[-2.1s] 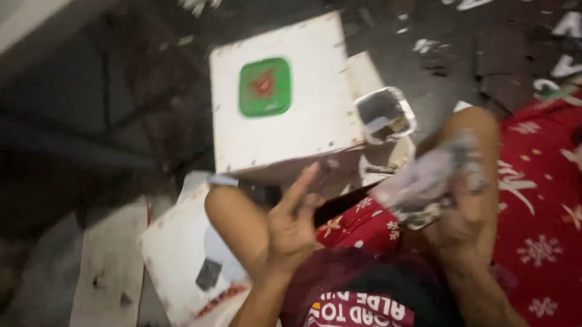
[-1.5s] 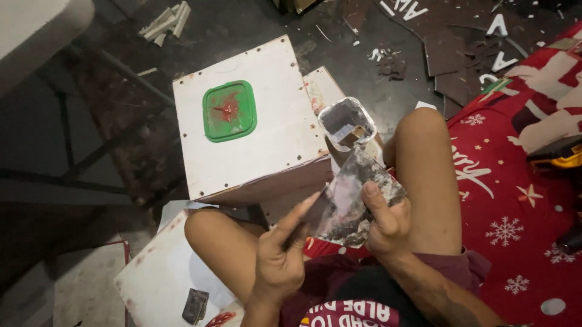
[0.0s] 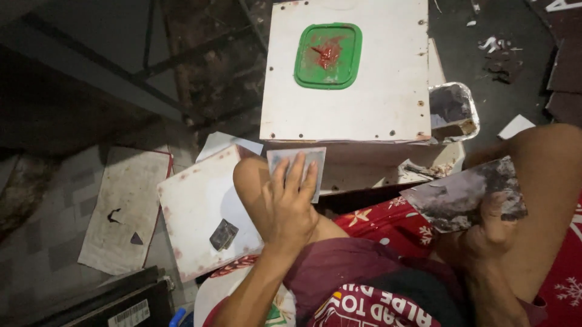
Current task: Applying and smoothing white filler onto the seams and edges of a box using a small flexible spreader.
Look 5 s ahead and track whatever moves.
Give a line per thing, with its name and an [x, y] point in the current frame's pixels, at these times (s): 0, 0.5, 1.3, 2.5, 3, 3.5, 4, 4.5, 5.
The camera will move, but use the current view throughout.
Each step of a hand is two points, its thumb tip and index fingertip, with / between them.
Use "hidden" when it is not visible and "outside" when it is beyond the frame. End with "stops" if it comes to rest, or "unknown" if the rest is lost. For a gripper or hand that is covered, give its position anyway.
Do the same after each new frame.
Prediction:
small grey flexible spreader: [296, 171] [296, 166] [279, 166] [270, 166] [411, 228] [321, 184] [328, 178] [334, 173] [341, 167]
filler-smeared mixing plate: [466, 195] [465, 195] [468, 197] [479, 195] [458, 214] [513, 196] [459, 194] [453, 192] [462, 194]
left hand: [306, 196]/[315, 161] [303, 186]/[314, 156] [285, 188]/[295, 158] [290, 193]/[287, 166] [405, 240]/[432, 216] [325, 206]/[336, 181] [279, 154]/[275, 151] [362, 164]/[356, 159] [335, 178]/[346, 150]
right hand: [499, 196]/[485, 180] [495, 194]/[480, 180] [500, 194]/[488, 172] [504, 200]/[495, 179] [487, 210]/[471, 200] [557, 187]/[544, 170] [493, 188]/[479, 179] [488, 188]/[476, 191] [493, 185]/[479, 181]

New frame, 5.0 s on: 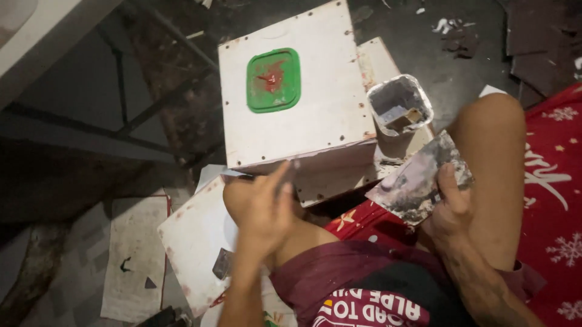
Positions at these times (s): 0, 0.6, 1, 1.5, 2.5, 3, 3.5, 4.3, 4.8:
small grey flexible spreader: [289, 180] [337, 172] [249, 182] [266, 173] [370, 163] [378, 166] [357, 168] [347, 178] [284, 178]
filler-smeared mixing plate: [420, 180] [464, 169] [463, 164] [392, 75] [353, 86] [356, 84] [353, 80] [349, 84] [346, 92]
left hand: [286, 192]/[291, 163] [352, 192]/[345, 161] [253, 191]/[237, 174] [274, 180]/[261, 162] [379, 178]/[359, 146] [400, 181]/[382, 147] [378, 180]/[377, 153] [367, 192]/[370, 165] [287, 192]/[277, 164]
right hand: [444, 166]/[434, 163] [503, 166]/[490, 152] [492, 148]/[476, 112] [408, 43]/[371, 38] [362, 62]/[330, 74] [364, 61]/[332, 74] [363, 59]/[334, 73] [360, 61]/[333, 77] [358, 64]/[340, 78]

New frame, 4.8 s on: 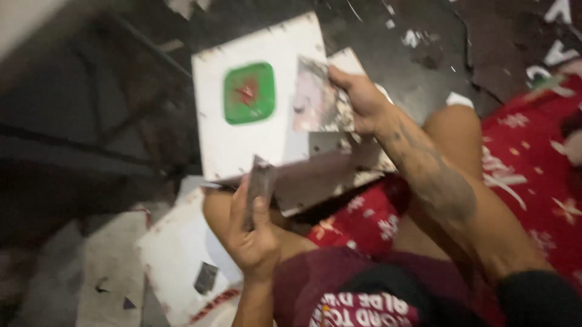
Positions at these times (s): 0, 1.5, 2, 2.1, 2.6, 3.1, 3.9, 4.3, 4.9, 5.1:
small grey flexible spreader: [260, 186] [323, 135] [313, 137] [312, 138] [283, 159] [325, 158] [318, 139] [277, 154] [221, 164] [212, 171]
filler-smeared mixing plate: [322, 96] [310, 70] [309, 75] [307, 75] [311, 75] [309, 71] [312, 74] [313, 75] [306, 76] [312, 79]
left hand: [264, 200]/[253, 172] [321, 166]/[342, 141] [315, 166]/[328, 148] [318, 166]/[327, 150] [291, 194]/[302, 166] [330, 185]/[340, 161] [317, 176]/[320, 164] [282, 192]/[282, 181] [230, 198]/[235, 175] [220, 203]/[228, 183]
right hand: [332, 68]/[315, 82] [335, 41]/[308, 54] [333, 46]/[310, 63] [333, 47]/[310, 63] [336, 48]/[313, 62] [335, 49]/[313, 62] [338, 48]/[314, 66] [338, 50]/[315, 64] [327, 47]/[310, 69] [333, 53]/[317, 65]

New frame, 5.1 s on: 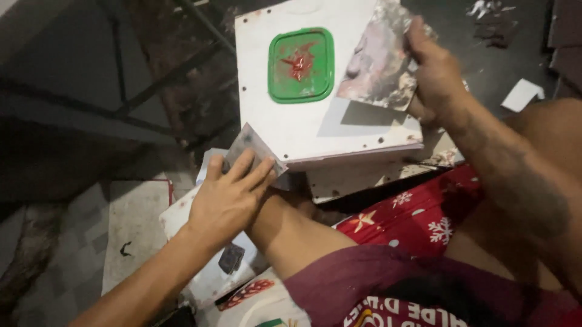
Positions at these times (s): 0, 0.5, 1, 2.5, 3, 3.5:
small grey flexible spreader: [253, 154] [193, 160] [226, 185] [299, 180] [282, 174] [344, 166]
filler-smeared mixing plate: [382, 56] [383, 55] [385, 38] hidden hidden outside
left hand: [259, 192]/[269, 170] [204, 195]/[217, 174] [227, 218]/[227, 172] [305, 192]/[289, 181] [296, 170]/[278, 159] [357, 181]/[356, 149]
right hand: [420, 25]/[390, 39] [424, 14]/[394, 35] [435, 2]/[394, 17] unknown

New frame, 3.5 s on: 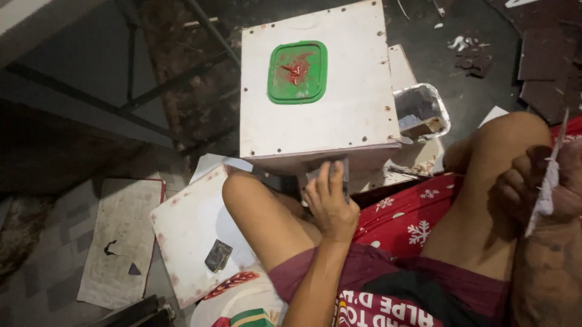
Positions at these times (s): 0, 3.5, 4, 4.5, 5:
small grey flexible spreader: [327, 180] [293, 233] [289, 231] [291, 228] [288, 223]
filler-smeared mixing plate: [547, 177] [260, 204] [257, 200] [257, 198] [252, 194]
left hand: [339, 194]/[339, 164] [253, 246]/[255, 235] [252, 242]/[253, 232] [249, 241]/[249, 235] [246, 237]/[245, 232]
right hand: [578, 144]/[549, 167] [402, 183]/[409, 152] [416, 141]/[408, 147] stops

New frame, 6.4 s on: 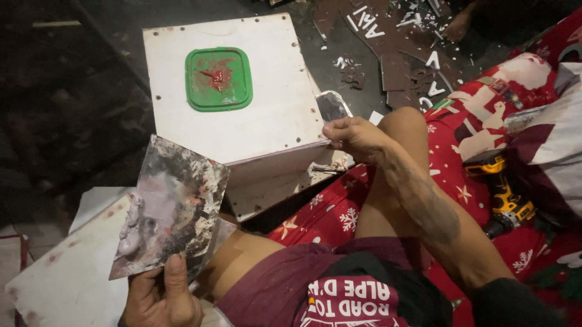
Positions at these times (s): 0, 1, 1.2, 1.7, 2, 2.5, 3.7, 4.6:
small grey flexible spreader: [222, 236] [223, 228] [260, 229] [283, 224] [246, 171] [311, 120] [314, 115] [294, 116]
filler-smeared mixing plate: [171, 207] [338, 162] [345, 168] [338, 220] [371, 161] [321, 199] [296, 201] [300, 204]
left hand: [176, 266]/[174, 252] [215, 232]/[167, 210] [242, 237]/[228, 232] [266, 233]/[256, 209] [244, 184]/[240, 154] [299, 119]/[315, 111] [305, 125]/[307, 115] [274, 121]/[297, 126]
right hand: [326, 132]/[323, 136] [368, 167]/[367, 152] [372, 173]/[367, 157] [328, 230]/[319, 212] [392, 154]/[378, 149] [319, 188]/[314, 168] [299, 194]/[298, 170] [298, 196]/[298, 168]

